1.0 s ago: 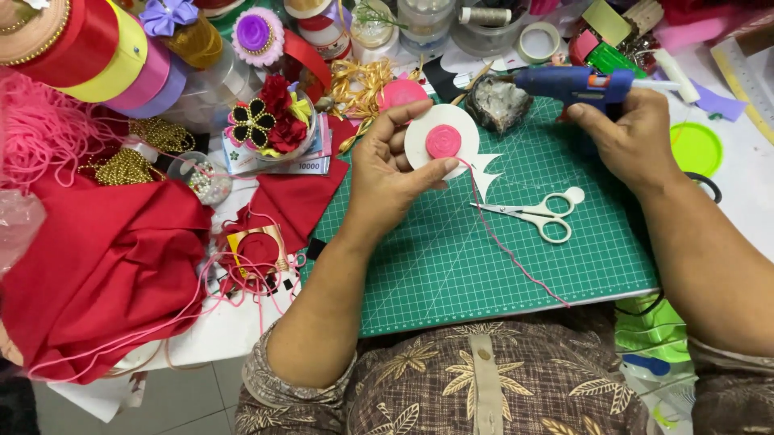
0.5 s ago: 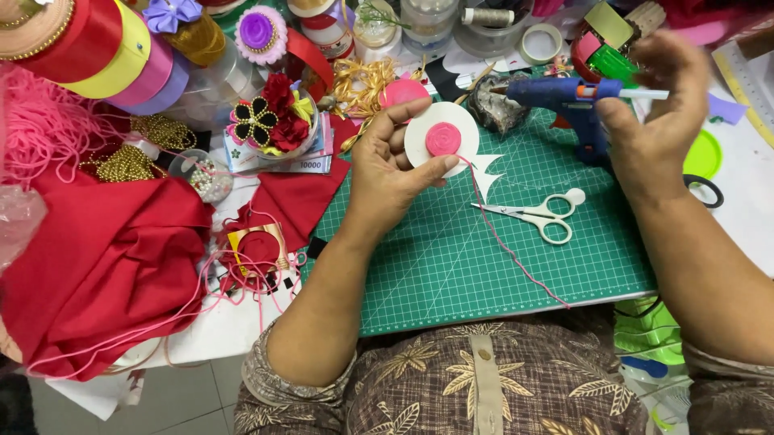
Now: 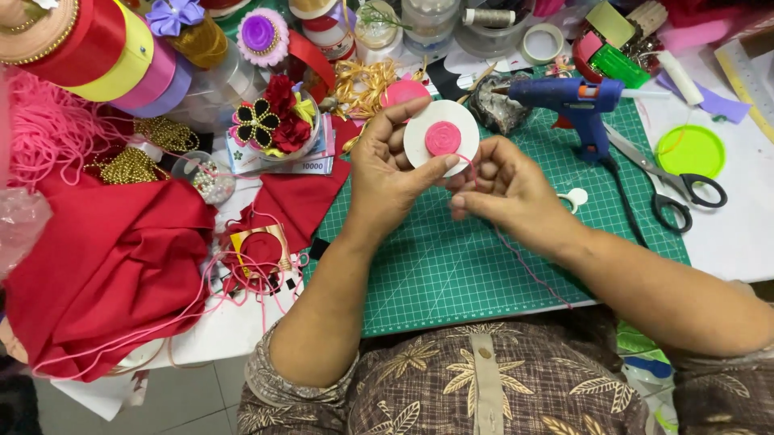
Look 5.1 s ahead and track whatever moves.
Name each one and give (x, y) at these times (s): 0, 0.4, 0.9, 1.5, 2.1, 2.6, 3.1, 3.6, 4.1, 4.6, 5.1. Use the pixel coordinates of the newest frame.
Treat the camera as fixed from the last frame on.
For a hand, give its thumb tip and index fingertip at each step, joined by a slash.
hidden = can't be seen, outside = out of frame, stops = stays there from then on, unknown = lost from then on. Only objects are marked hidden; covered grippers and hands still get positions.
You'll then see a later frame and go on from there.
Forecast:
white disc with pink center: (441, 138) (449, 158) (457, 174) (459, 190) (461, 198) (463, 197) (457, 194) (465, 185) (462, 172) (456, 178) (457, 178)
short pink cord: (508, 245) (541, 242) (544, 243) (544, 243) (546, 243) (547, 243) (545, 250) (527, 243) stops
left hand: (455, 159)/(423, 101) (459, 183)/(445, 119) (461, 198)/(458, 139) (463, 211)/(467, 154) (462, 217)/(478, 161) (462, 218)/(471, 157) (459, 210)/(477, 153) (461, 204)/(466, 138) (474, 192)/(470, 124) (466, 194)/(469, 138) (463, 193)/(476, 141)
right hand: (455, 204)/(468, 164) (488, 177)/(490, 168) (489, 178)/(491, 169) (484, 186)/(484, 177) (483, 194)/(481, 186) (484, 193)/(483, 186) (479, 196)/(480, 189) (483, 190)/(493, 181) (480, 184)/(491, 175) (478, 180)/(483, 174) (478, 181)/(482, 177)

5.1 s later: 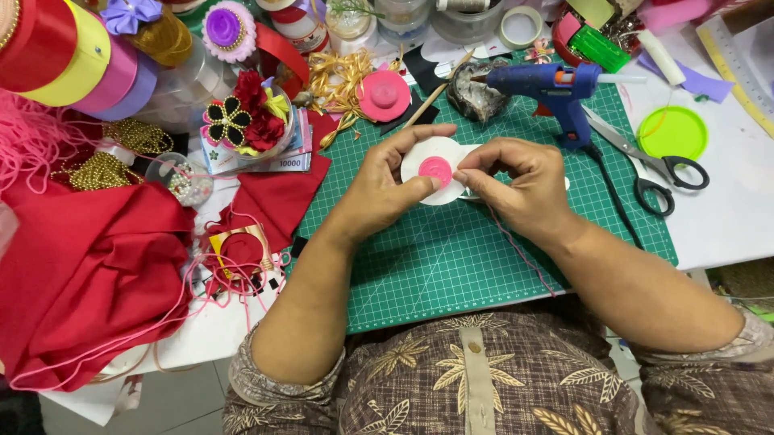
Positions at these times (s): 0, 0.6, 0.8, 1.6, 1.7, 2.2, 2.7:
white disc with pink center: (435, 170) (434, 171) (432, 167) (403, 147) stops
left hand: (441, 185)/(453, 131) (444, 185)/(449, 133) (432, 175)/(433, 122) (294, 92)/(307, 70) (267, 105)/(327, 68) (329, 246)/(408, 153) (341, 220)/(444, 163)
right hand: (457, 172)/(460, 168) (454, 171)/(458, 167) (453, 172)/(455, 165) (438, 138)/(431, 122) (442, 137)/(435, 126) (438, 169)/(441, 176) (449, 238)/(444, 227)

